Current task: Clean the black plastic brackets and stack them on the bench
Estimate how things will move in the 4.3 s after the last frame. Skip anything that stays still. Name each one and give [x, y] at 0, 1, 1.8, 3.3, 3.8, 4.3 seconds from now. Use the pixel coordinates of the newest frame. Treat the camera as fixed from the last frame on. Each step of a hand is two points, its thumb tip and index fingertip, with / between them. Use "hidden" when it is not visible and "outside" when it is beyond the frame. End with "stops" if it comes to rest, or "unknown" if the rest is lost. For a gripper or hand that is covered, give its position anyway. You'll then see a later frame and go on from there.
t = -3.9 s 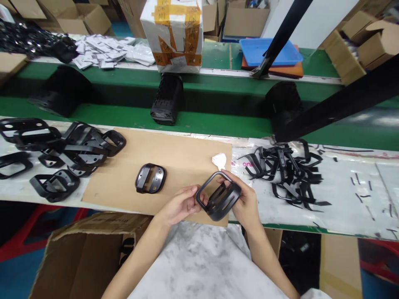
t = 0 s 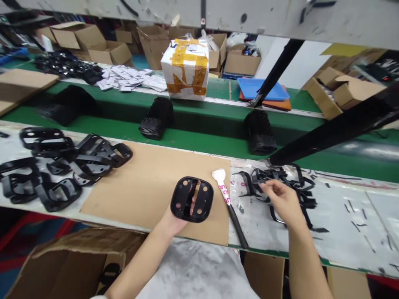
black plastic bracket with handle: [192, 199] [202, 197] [215, 212] [213, 212] [208, 208] [201, 202]
left hand: [192, 187]/[194, 190] [193, 180]/[198, 184] [210, 204]/[211, 201] [199, 192]/[203, 206] [206, 214]/[202, 213] [197, 203]/[195, 206]
right hand: [259, 183]/[263, 187] [208, 217]/[198, 212] [209, 218]/[219, 188] [208, 218]/[211, 188] [200, 215]/[206, 185] [192, 216]/[198, 183]

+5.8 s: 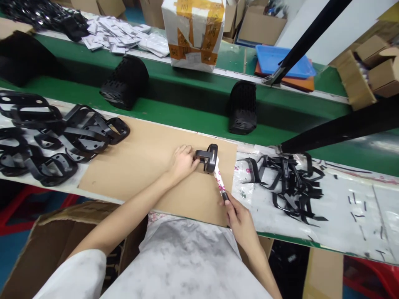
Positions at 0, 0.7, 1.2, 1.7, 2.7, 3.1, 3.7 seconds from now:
black plastic bracket with handle: [209, 158] [208, 156] [209, 157] [210, 157] [204, 164] [201, 170] [205, 189]
hammer with white-wrapped head: [221, 187] [240, 182] [243, 179] [226, 184] [256, 182] [247, 187] [224, 186]
right hand: [226, 201]/[219, 193] [239, 200]/[243, 184] [238, 201]/[242, 184] [229, 198]/[232, 184] [244, 195]/[246, 195] [221, 200]/[227, 190] [210, 210]/[213, 198]

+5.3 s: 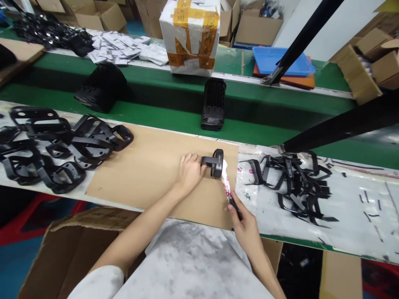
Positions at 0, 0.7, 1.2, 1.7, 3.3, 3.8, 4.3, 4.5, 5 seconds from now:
black plastic bracket with handle: [214, 164] [215, 164] [215, 163] [215, 163] [229, 213] [239, 213] [241, 204] [230, 200] [226, 215]
hammer with white-wrapped head: [228, 189] [234, 188] [240, 187] [229, 189] [232, 171] stops

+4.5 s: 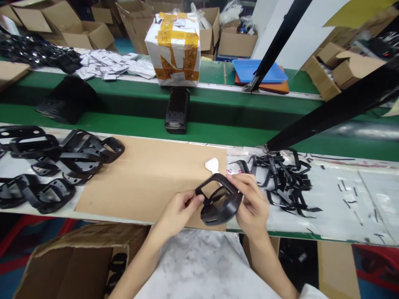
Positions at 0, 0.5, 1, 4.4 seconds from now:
black plastic bracket with handle: [219, 200] [217, 215] [206, 217] hidden
open cardboard box: [81, 262] [81, 262] [81, 262] outside
left hand: [205, 191]/[193, 204] [199, 190]/[193, 203] [200, 195]/[204, 186] [126, 245]/[135, 246]
right hand: [232, 190]/[228, 178] [210, 199]/[209, 182] [209, 197]/[205, 190] [165, 234]/[170, 228]

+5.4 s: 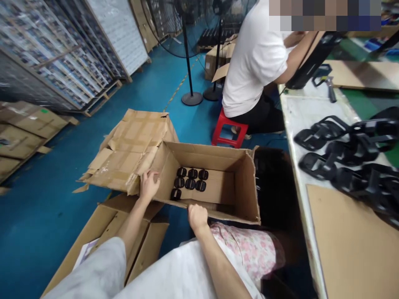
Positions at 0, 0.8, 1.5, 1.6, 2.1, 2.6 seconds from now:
left hand: [158, 179]/[158, 174] [164, 157]/[162, 156] [152, 172]/[150, 174] [153, 171]/[151, 173] [153, 170]/[151, 171] unknown
right hand: [186, 214]/[190, 211] [201, 216]/[198, 217] [245, 212]/[244, 206] [241, 208]/[243, 204] [242, 211]/[244, 208] [240, 210]/[243, 211]

